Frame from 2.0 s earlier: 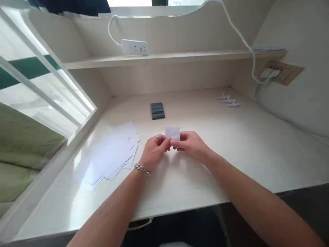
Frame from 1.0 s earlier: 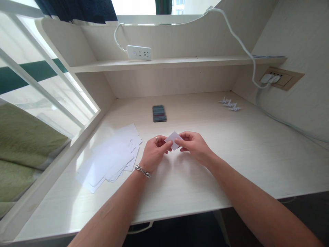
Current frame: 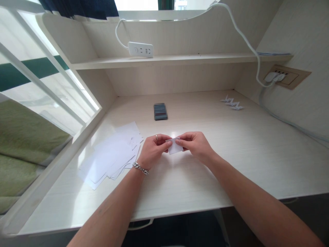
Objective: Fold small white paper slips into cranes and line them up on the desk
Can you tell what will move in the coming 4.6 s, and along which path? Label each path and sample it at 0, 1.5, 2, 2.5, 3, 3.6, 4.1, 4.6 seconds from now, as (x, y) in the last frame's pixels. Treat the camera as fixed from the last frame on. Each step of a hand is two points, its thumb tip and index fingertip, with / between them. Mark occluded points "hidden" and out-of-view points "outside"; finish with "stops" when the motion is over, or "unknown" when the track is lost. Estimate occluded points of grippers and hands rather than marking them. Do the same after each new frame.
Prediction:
left hand: (175, 142)/(173, 141) (173, 136)/(173, 135) (171, 138)/(172, 137) (174, 141)/(174, 138) (172, 136)/(174, 135) (177, 138)/(174, 135) (174, 135)/(174, 132) (177, 138)/(174, 133)
right hand: (176, 141)/(175, 141) (177, 137)/(175, 134) (178, 142)/(177, 138) stops

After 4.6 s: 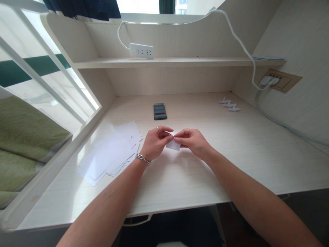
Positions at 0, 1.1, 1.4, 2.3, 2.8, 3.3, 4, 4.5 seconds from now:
left hand: (175, 137)/(173, 132) (171, 132)/(171, 129) (175, 136)/(172, 131) (171, 132)/(169, 136) (175, 135)/(172, 139) (171, 129)/(169, 133) (170, 140)/(169, 144) (176, 135)/(173, 138)
right hand: (174, 140)/(175, 138) (172, 139)/(175, 137) (173, 138)/(175, 136) (174, 138)/(174, 142) (176, 139)/(177, 143) (176, 135)/(175, 138) (180, 135)/(181, 139) (177, 136)/(177, 139)

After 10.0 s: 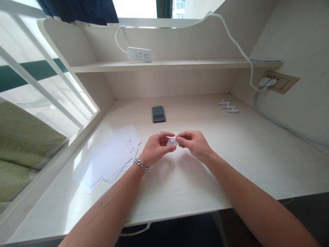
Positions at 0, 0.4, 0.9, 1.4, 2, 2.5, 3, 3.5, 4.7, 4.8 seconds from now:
small folded white paper slip: (172, 142) (173, 142) (172, 142) (172, 145) (174, 146) (173, 143) (173, 143) (172, 141) (169, 139) (162, 137)
left hand: (178, 146)/(174, 137) (177, 145)/(174, 137) (176, 144)/(174, 136) (176, 144)/(172, 136) (179, 147)/(175, 139) (173, 142)/(173, 136) (176, 143)/(173, 138) (173, 139)/(171, 141) (168, 136)/(167, 139) (165, 134)/(163, 136)
right hand: (176, 138)/(175, 140) (176, 139)/(175, 141) (176, 140)/(175, 141) (174, 142)/(174, 145) (174, 141)/(175, 146) (177, 140)/(179, 145) (176, 140)/(179, 144) (177, 136)/(177, 141) (181, 142)/(181, 145) (183, 140)/(183, 142)

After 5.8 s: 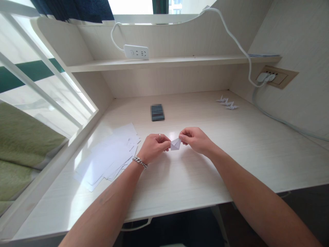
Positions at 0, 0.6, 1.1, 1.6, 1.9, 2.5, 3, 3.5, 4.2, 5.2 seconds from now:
small folded white paper slip: (175, 144) (174, 142) (174, 144) (173, 140) (175, 139) (173, 136) (173, 134) (174, 136) (174, 139) (174, 139)
left hand: (168, 144)/(171, 147) (168, 141)/(170, 143) (174, 141)/(173, 145) (173, 137)/(171, 141) (174, 145)/(175, 144) (172, 136)/(173, 143) (171, 135)/(171, 135) (174, 135)/(173, 137) (171, 132)/(172, 133) (169, 132)/(172, 133)
right hand: (180, 137)/(181, 141) (179, 136)/(179, 140) (178, 141)/(177, 145) (176, 135)/(177, 138) (178, 131)/(178, 133) (172, 142)/(176, 134) (176, 131)/(175, 131) (176, 132)/(177, 135) (177, 135)/(173, 135) (176, 134)/(177, 136)

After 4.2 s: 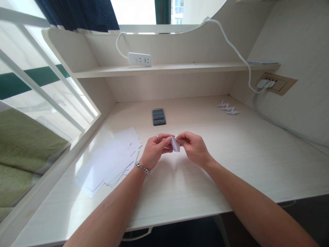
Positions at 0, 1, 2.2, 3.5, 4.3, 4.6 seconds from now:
left hand: (172, 138)/(174, 138) (171, 137)/(174, 138) (175, 145)/(175, 142) (171, 142)/(171, 140) (175, 138)/(172, 142) (174, 138)/(173, 139)

